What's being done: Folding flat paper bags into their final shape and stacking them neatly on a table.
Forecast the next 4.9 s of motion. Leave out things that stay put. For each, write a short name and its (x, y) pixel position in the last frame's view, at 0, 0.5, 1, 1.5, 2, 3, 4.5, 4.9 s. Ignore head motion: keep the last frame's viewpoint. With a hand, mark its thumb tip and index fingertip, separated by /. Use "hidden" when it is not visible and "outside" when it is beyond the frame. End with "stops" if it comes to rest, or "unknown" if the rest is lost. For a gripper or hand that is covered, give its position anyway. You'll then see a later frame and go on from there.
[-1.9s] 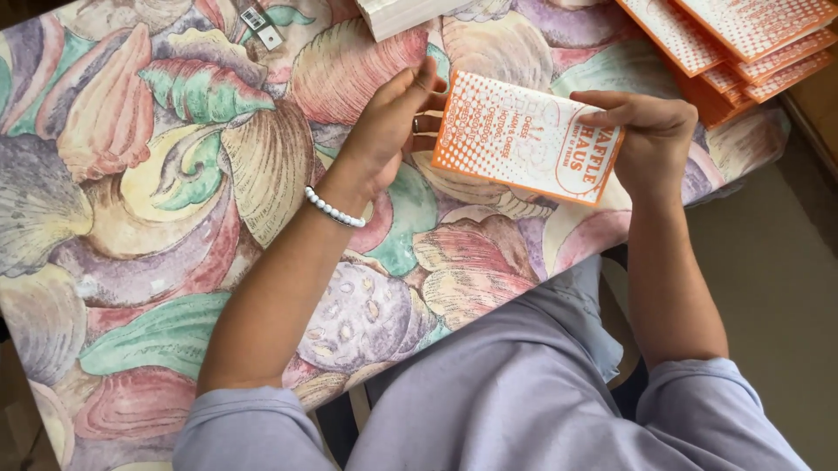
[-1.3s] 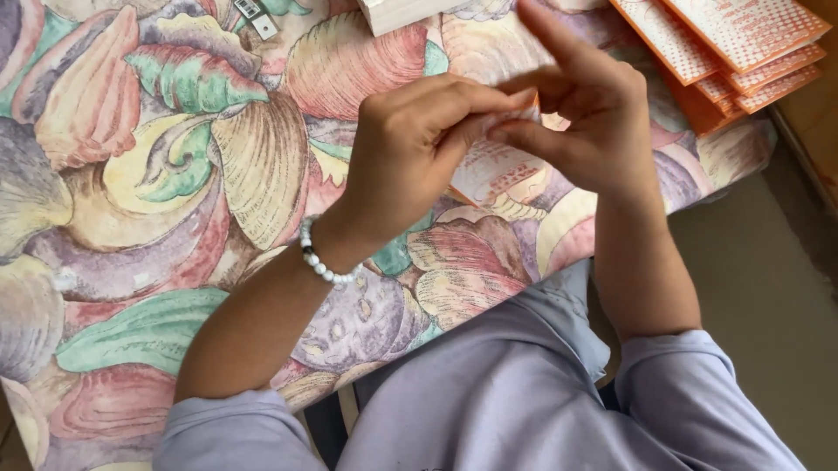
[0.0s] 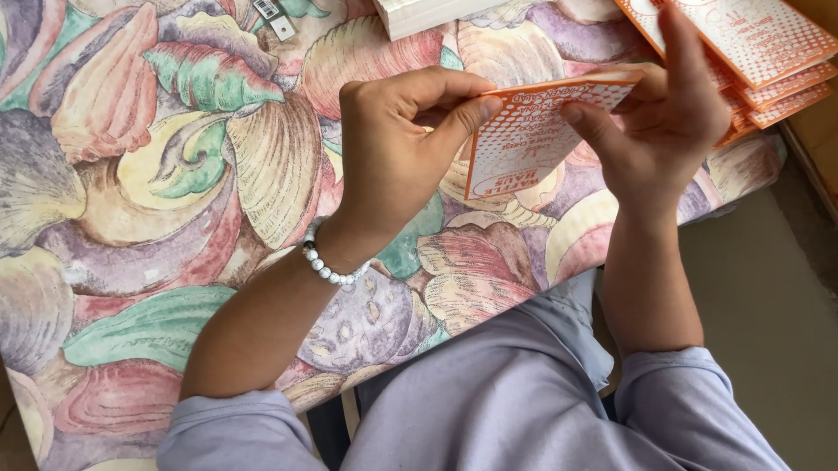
folded orange and white paper bag: (530, 136) (527, 110) (536, 165) (543, 184) (486, 127) (478, 157) stops
left hand: (500, 99)/(492, 90) (479, 102)/(501, 104) (509, 120)/(504, 118) (514, 126)/(509, 122) (439, 77)/(442, 82) (430, 187)/(426, 164) (435, 206)/(431, 147) (434, 206)/(432, 144)
right hand: (564, 105)/(640, 38) (560, 130)/(593, 117) (622, 144)/(643, 108) (645, 144)/(652, 122) (448, 127)/(482, 75) (451, 211)/(456, 209) (515, 193)/(503, 187) (522, 193)/(512, 187)

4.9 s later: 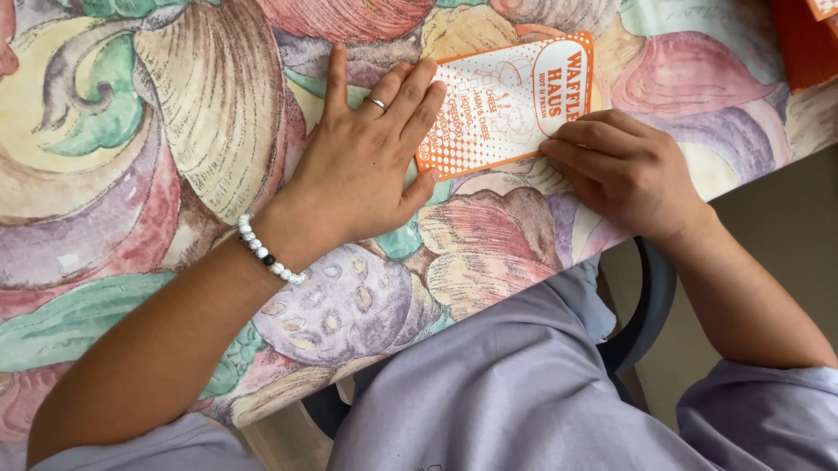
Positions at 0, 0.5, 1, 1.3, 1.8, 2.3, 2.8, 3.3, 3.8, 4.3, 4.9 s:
folded orange and white paper bag: (504, 107) (492, 112) (494, 106) (500, 107) (486, 112) (513, 125) outside outside outside stops
left hand: (442, 171)/(441, 82) (443, 175)/(437, 83) (435, 172)/(471, 116) (442, 171)/(443, 96) (440, 168)/(439, 96) (465, 98)/(444, 91) outside outside outside outside outside
right hand: (556, 156)/(544, 146) (462, 81)/(451, 54) (572, 75)/(563, 83) (548, 166)/(530, 159) (509, 89)/(474, 43) (539, 145)/(551, 90) (774, 21)/(770, 7) outside outside outside outside

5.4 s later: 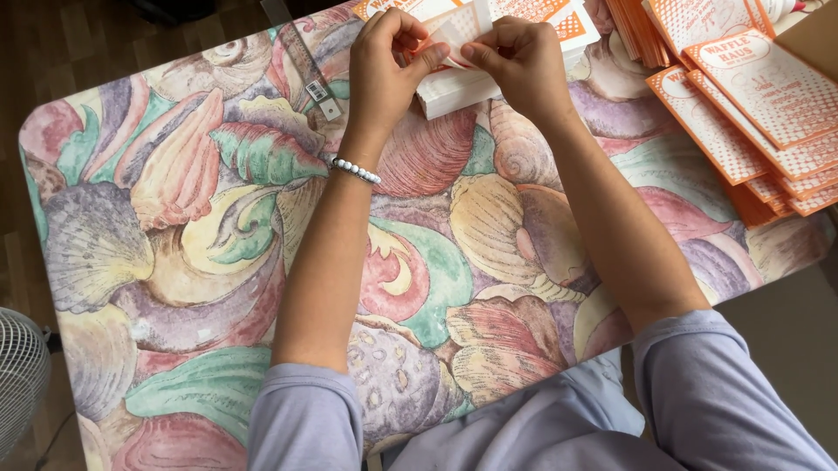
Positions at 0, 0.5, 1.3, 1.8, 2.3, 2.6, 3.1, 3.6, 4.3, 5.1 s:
flat two-panel printed paper bag sheet: (469, 24) (468, 22) (465, 30) (546, 78) (536, 206) (519, 173) (525, 182) (539, 188) (555, 171) (542, 166)
left hand: (449, 44)/(425, 42) (441, 57)/(422, 30) (438, 37)/(419, 26) (421, 24)/(417, 6) (476, 159)/(476, 149) (463, 154)/(451, 124) (449, 151)/(448, 131) (452, 137)/(451, 148) (455, 152)/(461, 147) (451, 152)/(456, 140)
right hand: (461, 48)/(468, 51) (462, 46)/(466, 49) (467, 44)/(474, 44) (625, 52)/(649, 89) unknown

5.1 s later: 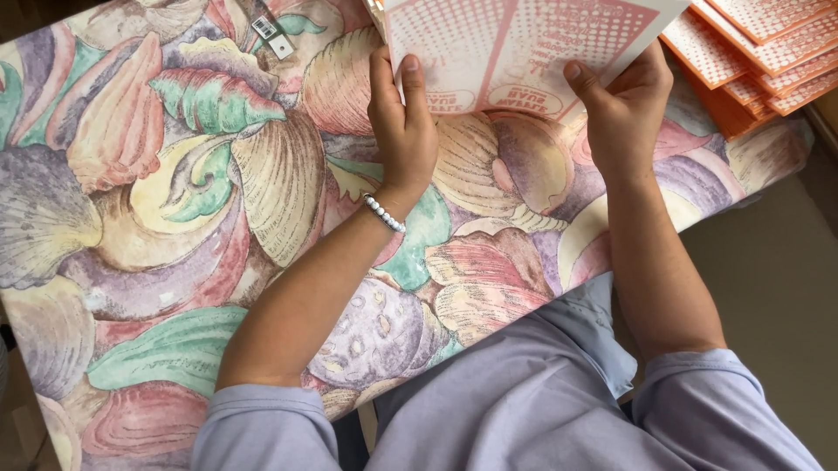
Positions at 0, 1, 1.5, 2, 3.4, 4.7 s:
flat two-panel printed paper bag sheet: (504, 46) (509, 41) (501, 44) (470, 62) (479, 188) (474, 188)
left hand: (409, 63)/(415, 54) (406, 59)/(416, 62) (411, 63)/(422, 61) (420, 101)/(436, 111) (400, 139)/(400, 131) (400, 141)/(383, 161)
right hand: (566, 62)/(595, 35) (557, 71)/(573, 57) outside outside (483, 111)/(455, 118) (474, 140)/(455, 133)

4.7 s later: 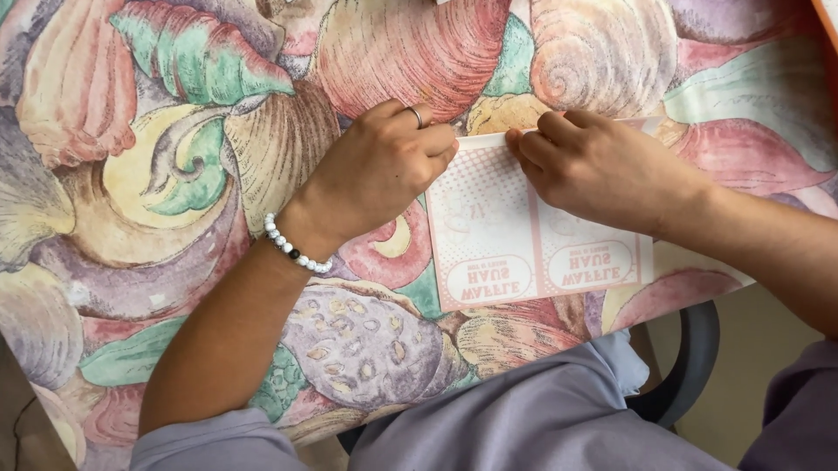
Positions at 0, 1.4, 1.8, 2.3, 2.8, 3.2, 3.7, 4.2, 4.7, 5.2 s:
left hand: (449, 143)/(424, 167) (436, 145)/(417, 177) (439, 152)/(430, 160) (461, 176)/(483, 130) (459, 184)/(481, 131) (454, 179)/(491, 129) (459, 179)/(499, 130) (480, 183)/(520, 125) (495, 168)/(539, 118) (497, 178)/(545, 120)
right hand: (543, 148)/(520, 135) (535, 150)/(501, 131) (537, 149)/(488, 133) (542, 149)/(510, 131) (639, 123)/(606, 114) (618, 139)/(588, 123) (611, 136)/(564, 120) (612, 129)/(576, 117) (605, 120)/(627, 131) (606, 119)/(636, 137)

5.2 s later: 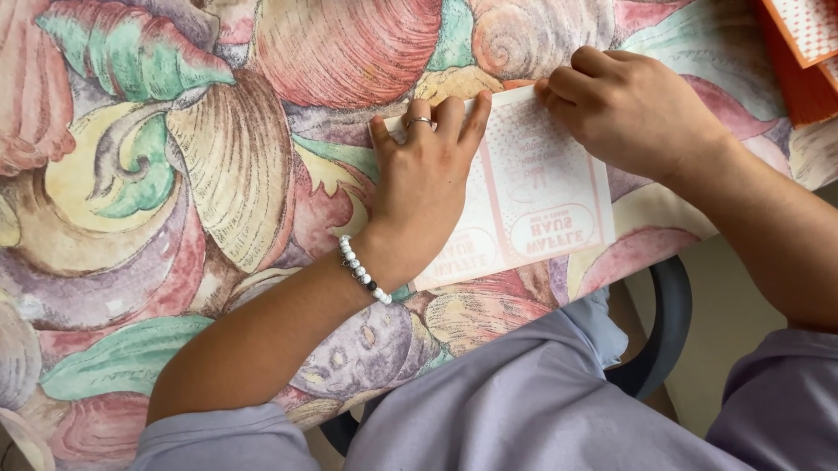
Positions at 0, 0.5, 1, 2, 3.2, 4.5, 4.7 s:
flat two-panel printed paper bag sheet: (491, 187) (492, 185) (491, 188) (494, 183) (609, 134) (608, 131) (624, 134)
left hand: (445, 158)/(484, 95) (443, 152)/(481, 95) (436, 150)/(448, 108) (483, 148)/(457, 84) (505, 161)/(475, 157) (510, 155)/(466, 180) (514, 159)/(495, 171)
right hand: (544, 90)/(575, 105) (607, 82)/(608, 106) (511, 126)/(500, 102) (582, 87)/(567, 102) (651, 166)/(762, 60) (617, 149)/(656, 109) (771, 154)/outside

